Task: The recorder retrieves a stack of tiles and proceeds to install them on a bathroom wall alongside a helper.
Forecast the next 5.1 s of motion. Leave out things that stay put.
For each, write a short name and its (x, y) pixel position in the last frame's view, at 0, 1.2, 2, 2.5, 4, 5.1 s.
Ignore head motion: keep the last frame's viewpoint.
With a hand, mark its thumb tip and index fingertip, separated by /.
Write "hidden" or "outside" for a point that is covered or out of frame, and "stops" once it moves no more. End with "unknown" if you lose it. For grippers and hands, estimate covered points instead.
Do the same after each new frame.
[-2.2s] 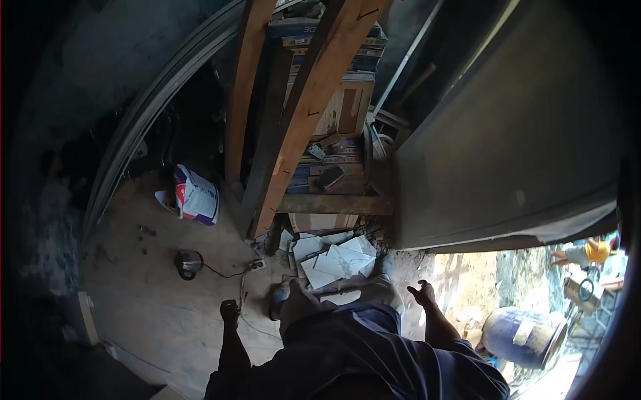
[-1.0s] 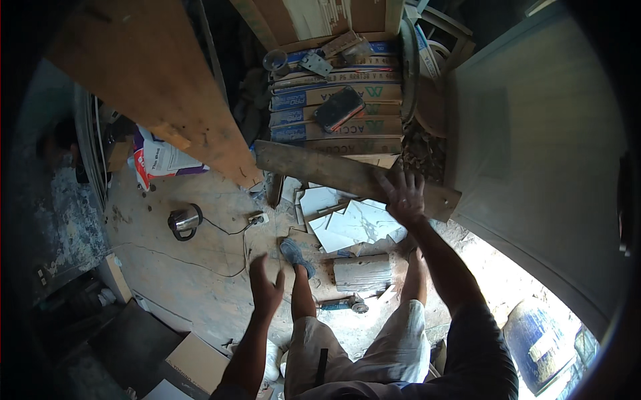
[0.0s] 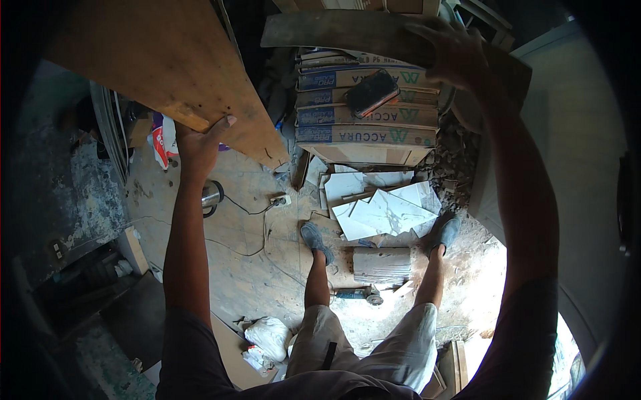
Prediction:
short wooden plank: (401, 38) (490, 118) (478, 139) stops
black and orange case: (372, 93) (372, 93) (479, 144) (444, 168) stops
cardboard tile box: (366, 142) (366, 142) (366, 142) (367, 141) (357, 117) (384, 142)
left hand: (231, 117)/(206, 99) (307, 170)/(280, 153) (322, 198)/(308, 184) (313, 134)/(326, 139) (311, 139)/(311, 131) (377, 148)/(391, 112)
right hand: (436, 75)/(414, 26) (476, 113)/(506, 106) (472, 151)/(492, 140) (415, 139)/(405, 142) (381, 155)/(391, 129) (439, 141)/(441, 134)

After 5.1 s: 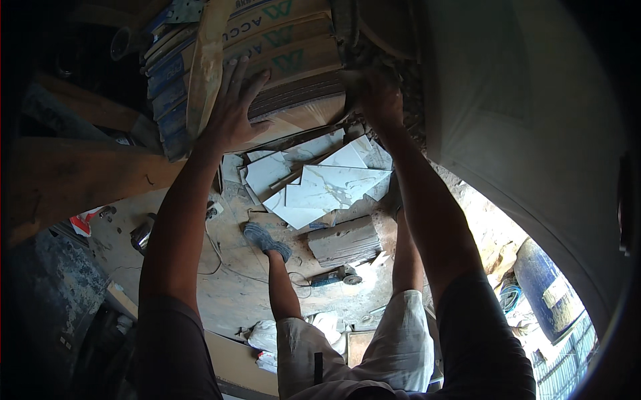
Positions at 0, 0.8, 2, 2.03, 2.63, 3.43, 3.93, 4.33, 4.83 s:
stack of marble-pattern tiles: (295, 103) (292, 106) (298, 161) (297, 158) (304, 141) (304, 149) (309, 157) (308, 174) (309, 178)
cardboard tile box: (280, 110) (256, 107) (253, 179) (252, 176) (208, 187) (246, 149) (269, 134) (279, 155) (271, 163)
left hand: (270, 123)/(267, 69) (273, 131)/(280, 92) (245, 177)/(229, 162) (246, 176)/(233, 160) (188, 232)/(182, 235) (204, 183)/(207, 186) (208, 185)/(207, 194) (211, 193)/(216, 199) (196, 192)/(201, 192)
right hand: (358, 82)/(358, 73) (300, 115)/(295, 83) (326, 148)/(320, 128) (326, 148)/(320, 128) (298, 157)/(293, 136) (298, 177)/(297, 144) (333, 100)/(335, 89) (350, 158)/(361, 146) (347, 156)/(350, 155)

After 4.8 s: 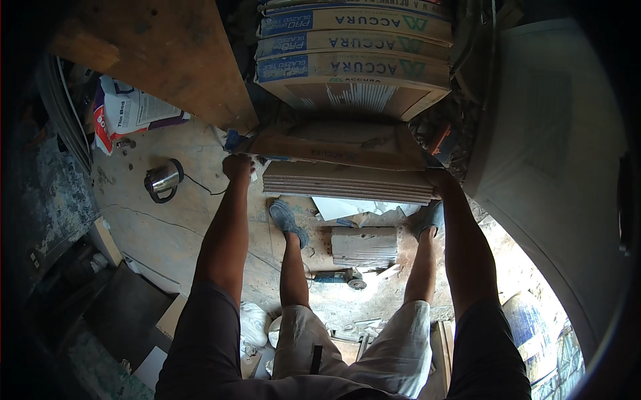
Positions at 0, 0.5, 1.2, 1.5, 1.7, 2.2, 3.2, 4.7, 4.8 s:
stack of marble-pattern tiles: (349, 176) (349, 189) (315, 257) (263, 284) (236, 282) (215, 274) (216, 264) stops
cardboard tile box: (343, 147) (350, 160) (298, 235) (248, 267) (227, 270) (211, 269) (219, 267) (186, 239) (186, 239)
left hand: (246, 150)/(250, 152) (296, 177)/(282, 176) (261, 276)/(270, 270) (234, 299)/(243, 292) (234, 306)/(245, 301) (232, 303)/(238, 298) (247, 298)/(254, 295) (223, 290)/(234, 286) (222, 290)/(234, 286)
right hand: (409, 165)/(408, 165) (399, 174)/(413, 159) (370, 229)/(402, 204) (268, 251)/(296, 221) (216, 254)/(229, 224) (189, 254)/(196, 237) (191, 247)/(194, 230) (197, 248)/(202, 237) (195, 249)/(202, 238)

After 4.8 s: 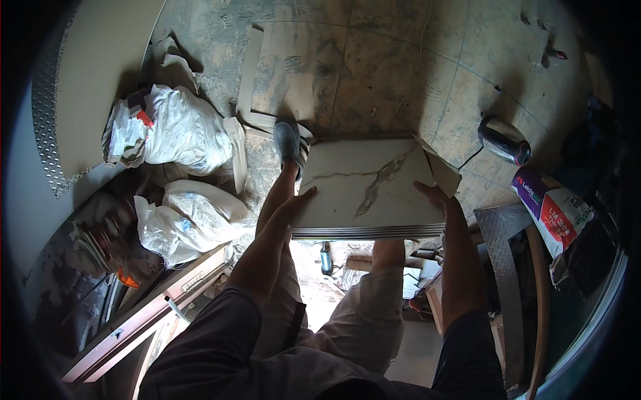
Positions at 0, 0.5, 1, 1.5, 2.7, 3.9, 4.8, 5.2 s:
stack of marble-pattern tiles: (367, 190) (355, 235) (282, 313) (131, 237) hidden hidden hidden hidden
left hand: (309, 177)/(315, 187) (283, 237)/(285, 246) (201, 293)/(216, 298) (36, 180)/(83, 191) unknown
right hand: (414, 182)/(417, 180) (417, 238)/(425, 245) (368, 360)/(396, 343) (432, 384)/(426, 339) unknown

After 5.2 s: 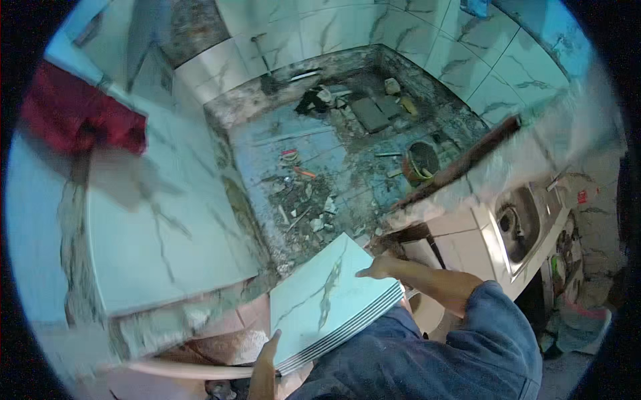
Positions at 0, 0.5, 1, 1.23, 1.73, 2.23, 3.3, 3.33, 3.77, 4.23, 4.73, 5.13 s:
stack of marble-pattern tiles: (330, 300) (314, 203) (292, 154) (281, 136) (281, 129) (279, 116) (273, 99) (273, 99) (270, 96) (270, 96) (263, 98) (263, 98)
single marble-pattern tile: hidden hidden hidden hidden hidden hidden hidden hidden hidden hidden (271, 102) (281, 127)
left hand: (278, 331)/(281, 338) (255, 209)/(258, 231) (247, 169)/(249, 184) (246, 154)/(236, 155) (256, 132)/(257, 143) (252, 113)/(253, 121) (245, 102)/(249, 109) (245, 102)/(249, 109) (241, 100)/(246, 106) (237, 101)/(244, 105) (241, 108)/(247, 112) (257, 135)/(260, 138)
right hand: (355, 276)/(374, 270) (363, 193)/(384, 201) (332, 136)/(336, 138) (311, 114)/(322, 122) (312, 107)/(315, 109) (299, 96)/(301, 99) (299, 83)/(300, 90) (299, 82)/(299, 90) (294, 79)/(296, 87) (297, 89)/(295, 89) (301, 88)/(299, 91) (313, 109)/(318, 114)

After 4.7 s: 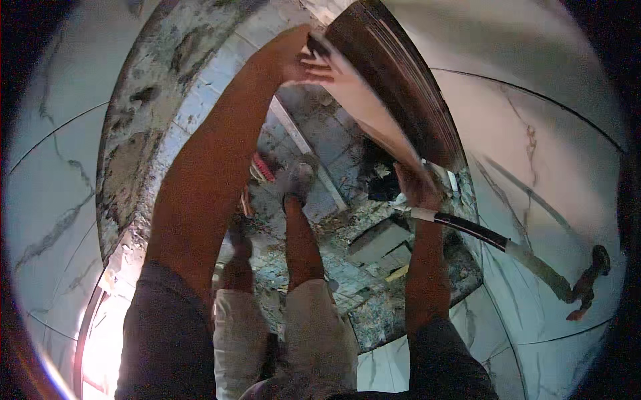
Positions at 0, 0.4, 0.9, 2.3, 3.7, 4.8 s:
single marble-pattern tile: (369, 112) (307, 144) (251, 247) (159, 379) outside outside
left hand: (317, 32)/(319, 47) (251, 116)/(255, 116) (207, 285)/(207, 269) outside outside/(122, 392) outside
right hand: (418, 172)/(412, 163) (369, 193)/(363, 194) (327, 263)/(341, 247) (177, 391)/(169, 377) unknown

